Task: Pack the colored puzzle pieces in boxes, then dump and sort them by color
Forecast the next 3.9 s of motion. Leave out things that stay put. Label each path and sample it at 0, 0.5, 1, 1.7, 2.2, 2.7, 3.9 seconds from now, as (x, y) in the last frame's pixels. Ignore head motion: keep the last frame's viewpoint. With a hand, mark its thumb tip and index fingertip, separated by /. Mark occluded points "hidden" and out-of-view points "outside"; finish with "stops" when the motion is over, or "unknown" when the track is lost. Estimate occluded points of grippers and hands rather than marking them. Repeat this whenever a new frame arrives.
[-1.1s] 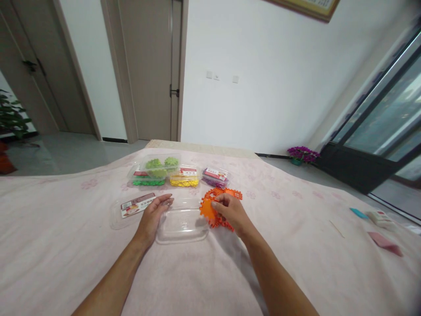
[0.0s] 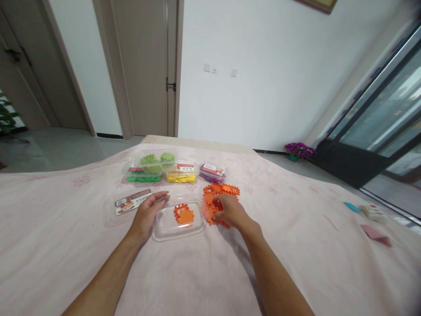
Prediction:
orange puzzle piece: hidden (227, 218) (228, 216) (225, 201) (173, 216) hidden (171, 214)
left hand: (167, 201)/(166, 194) (166, 201)/(165, 194) (167, 202)/(165, 194) (166, 202)/(165, 194) (166, 200)/(167, 194) (182, 219)/(179, 228) (175, 207)/(178, 205)
right hand: (215, 218)/(214, 203) (220, 201)/(222, 202) (230, 217)/(234, 214) (226, 202)/(231, 202) (198, 201)/(196, 193) (223, 198)/(221, 196) (221, 206)/(221, 200)

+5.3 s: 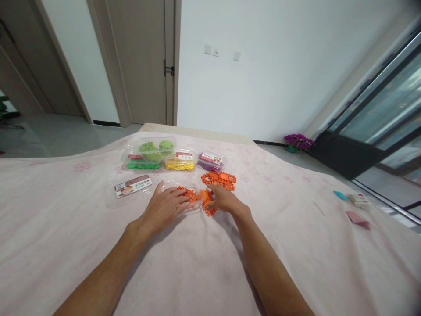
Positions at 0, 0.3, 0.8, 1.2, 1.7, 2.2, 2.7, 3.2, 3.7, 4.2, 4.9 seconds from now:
orange gear puzzle piece: (208, 203) (208, 202) (201, 182) (176, 195) (176, 195) hidden hidden hidden hidden hidden hidden
orange lattice puzzle piece: hidden hidden hidden hidden (220, 184) (222, 185) (216, 198) stops
orange gear puzzle piece: hidden hidden hidden hidden hidden hidden (228, 183) (231, 184) (218, 184) (202, 179) (182, 194)
left hand: (188, 204)/(193, 203) (179, 194)/(183, 192) (167, 183)/(171, 177) (168, 184)/(171, 176) (166, 196)/(175, 188) (165, 182)/(164, 177) stops
right hand: (208, 208)/(206, 190) (209, 204)/(211, 196) (202, 179)/(205, 176) (180, 182)/(181, 181) (231, 178)/(230, 176) (224, 184)/(225, 180) (229, 186)/(230, 185) (232, 182)/(233, 183) (221, 187)/(224, 188) (203, 179)/(204, 177) (198, 188)/(194, 185)

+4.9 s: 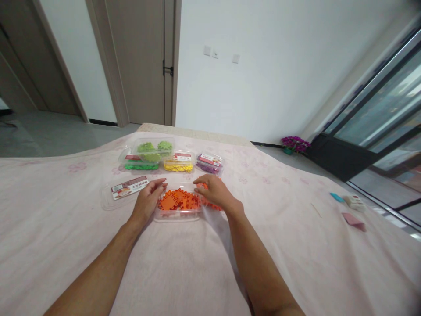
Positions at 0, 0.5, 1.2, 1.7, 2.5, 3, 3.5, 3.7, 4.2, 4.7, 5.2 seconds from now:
orange lattice puzzle piece: (212, 203) (213, 204) (215, 184) (177, 194) (177, 194) hidden hidden hidden hidden hidden hidden
orange ring puzzle piece: hidden hidden (208, 196) (208, 196) (207, 196) (199, 180) (183, 189) (181, 192) (183, 194) hidden hidden
left hand: (165, 187)/(165, 180) (157, 188)/(159, 183) (156, 186)/(159, 181) (152, 182)/(159, 179) (171, 196)/(173, 203) (162, 194)/(170, 187) unknown
right hand: (197, 190)/(193, 187) (217, 207)/(216, 195) (219, 182)/(222, 177) (182, 179)/(185, 176) (210, 199)/(211, 193) (202, 177)/(202, 177) (191, 192)/(185, 190) (190, 192)/(186, 193) (210, 179)/(207, 175) (204, 188)/(205, 178) (208, 175)/(208, 167)

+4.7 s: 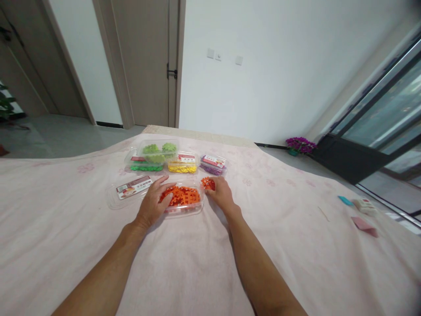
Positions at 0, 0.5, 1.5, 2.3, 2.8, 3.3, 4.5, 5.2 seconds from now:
orange puzzle piece: (208, 183) (208, 178) (183, 195) (183, 196) (186, 197) (186, 197) hidden hidden
left hand: (170, 193)/(174, 185) (170, 194)/(176, 191) (177, 196)/(180, 194) (169, 197)/(178, 196) (171, 196)/(176, 193) (168, 191)/(174, 185) (187, 201)/(192, 197) (187, 202)/(191, 193)
right hand: (207, 190)/(209, 180) (212, 177)/(212, 168) (194, 195)/(186, 193) (197, 195)/(188, 195) (221, 184)/(219, 178) (206, 189)/(205, 186) (209, 184)/(207, 183) (207, 183)/(209, 174)

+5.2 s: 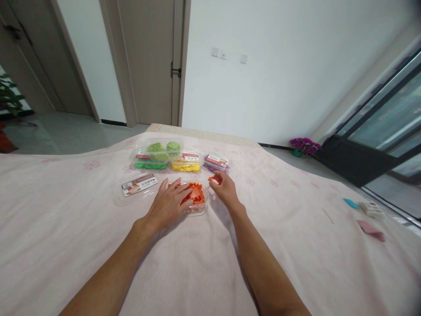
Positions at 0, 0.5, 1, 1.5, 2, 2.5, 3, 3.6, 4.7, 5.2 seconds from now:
orange ring puzzle piece: (214, 180) (194, 191) (192, 193) (196, 195) (196, 195) (196, 195) (196, 195) (196, 195) hidden hidden
orange square puzzle piece: (224, 182) (224, 182) (224, 182) (222, 180) (221, 184) (221, 184) (222, 184) (219, 175) (179, 194) (179, 192)
left hand: (192, 201)/(195, 192) (186, 195)/(188, 187) (183, 195)/(187, 187) (174, 189)/(173, 175) (179, 190)/(176, 182) (174, 194)/(172, 192) (175, 197)/(173, 200) (177, 195)/(179, 189) (178, 195)/(181, 189) (176, 195)/(182, 187)
right hand: (211, 183)/(213, 173) (198, 196)/(192, 191) (201, 196)/(194, 195) (219, 187)/(220, 180) (220, 186)/(222, 183) (220, 186)/(223, 182) (220, 186)/(223, 182) (215, 176)/(217, 171) (182, 201)/(182, 202) (190, 186)/(189, 191)

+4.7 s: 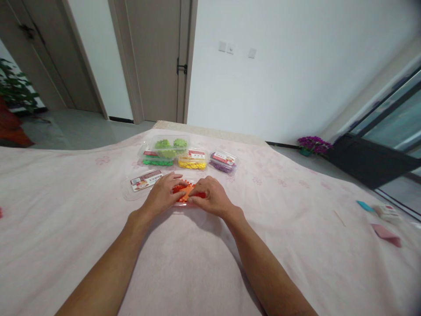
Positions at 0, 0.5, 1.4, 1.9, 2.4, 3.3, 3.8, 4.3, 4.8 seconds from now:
orange square puzzle piece: (187, 190) (188, 190) (200, 192) stops
left hand: (186, 192)/(188, 186) (183, 191)/(189, 184) (186, 190)/(191, 183) (183, 183)/(173, 172) (167, 173)/(169, 169) (183, 182)/(180, 176) (177, 180)/(178, 173) (152, 189)/(140, 173) (137, 180)/(128, 183)
right hand: (190, 198)/(189, 198) (198, 184)/(196, 188) (203, 183)/(202, 185) (204, 178)/(200, 179) (207, 193)/(206, 203) (213, 180)/(211, 178) (205, 181)/(201, 181) (225, 184)/(211, 183) (221, 186)/(213, 188)

